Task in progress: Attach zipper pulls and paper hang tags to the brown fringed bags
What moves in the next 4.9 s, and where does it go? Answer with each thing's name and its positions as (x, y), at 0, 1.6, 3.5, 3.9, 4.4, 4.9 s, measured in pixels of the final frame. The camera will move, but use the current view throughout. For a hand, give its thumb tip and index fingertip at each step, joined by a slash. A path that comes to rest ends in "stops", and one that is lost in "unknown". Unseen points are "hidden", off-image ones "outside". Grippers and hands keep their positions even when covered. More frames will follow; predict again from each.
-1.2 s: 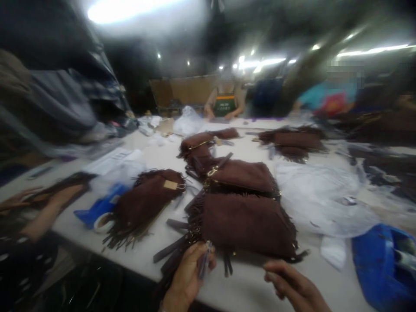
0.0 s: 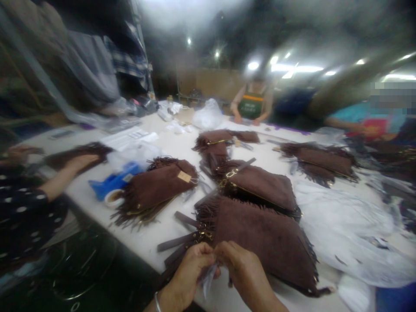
small clear plastic pouch: (208, 277) (217, 284) (217, 286) (215, 290) (221, 296) (234, 291)
right hand: (227, 258)/(218, 258) (223, 262)/(222, 262) (220, 266)/(218, 261) (220, 265)/(220, 262) (225, 271)/(220, 269) (251, 266)/(241, 269)

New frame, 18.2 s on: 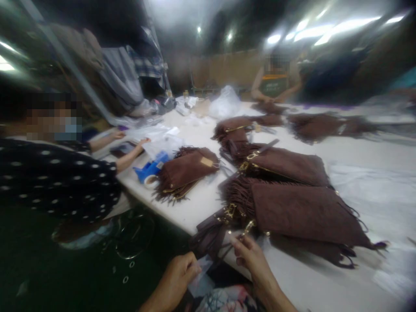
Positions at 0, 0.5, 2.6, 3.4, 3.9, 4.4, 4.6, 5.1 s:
long clear plastic sleeve: (201, 277) (191, 289) hidden (220, 281) (219, 272) (228, 281) (232, 274) (238, 268)
brown wrist strap with gold clasp: (231, 245) (228, 252) (229, 257) (234, 259) (231, 251) (235, 259) (237, 258) (241, 255)
left hand: (202, 266)/(198, 277) (192, 275)/(189, 287) unknown
right hand: (233, 236)/(233, 240) (221, 255)/(220, 253) (224, 257)/(223, 258) (230, 262)/(227, 261) (248, 232)/(243, 232) (251, 237)/(246, 241) (251, 236)/(246, 242) (255, 250)/(250, 243)

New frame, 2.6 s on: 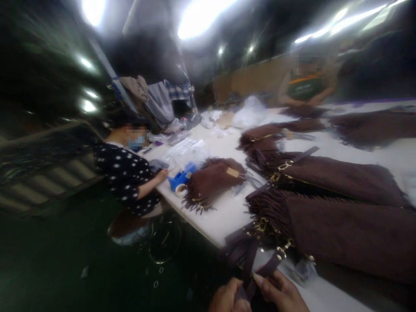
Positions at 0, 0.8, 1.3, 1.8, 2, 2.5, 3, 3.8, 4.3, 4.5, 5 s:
long clear plastic sleeve: hidden (253, 299) (250, 290) (262, 302) (266, 295) (273, 291) (267, 289) (272, 292) (282, 295) (271, 295) (264, 263)
brown wrist strap with gold clasp: (262, 276) (267, 278) (263, 269) (269, 279) (271, 278) (275, 276) (273, 278) (275, 283) (283, 285) (275, 284) (265, 260)
right hand: (255, 274)/(254, 275) (263, 280)/(260, 280) (283, 251)/(277, 250) (288, 257)/(281, 261) (287, 256)/(282, 262) (293, 273)/(287, 265) (286, 271)/(283, 280) (286, 275)/(285, 287) (292, 273)/(290, 282) (291, 267)/(290, 277) (288, 248)/(284, 249)

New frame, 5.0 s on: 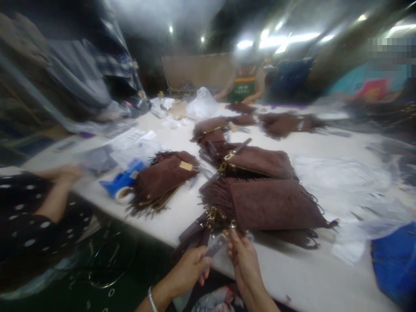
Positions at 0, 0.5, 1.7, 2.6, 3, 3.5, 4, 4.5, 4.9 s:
long clear plastic sleeve: (214, 251) (218, 247) (222, 262) (229, 246) (217, 274) (220, 272) (230, 273) (226, 270) (227, 265)
brown wrist strap with gold clasp: (215, 249) (219, 246) (224, 256) (229, 244) (222, 265) (223, 264) (231, 272) (227, 267) (227, 262)
left hand: (215, 258)/(212, 267) (215, 257)/(214, 264) (229, 266)/(228, 267) (225, 248)/(229, 246) (241, 249)/(240, 252) (247, 238)/(244, 241) (239, 222)/(241, 231) (237, 224)/(236, 232) (236, 227)/(235, 229)
right hand: (232, 231)/(230, 231) (235, 231)/(234, 231) (237, 233)/(235, 234) (239, 233)/(234, 232) (239, 234)/(234, 237) (236, 252)/(233, 244) (237, 256)/(234, 266) (241, 247)/(237, 255) (239, 246)/(236, 255)

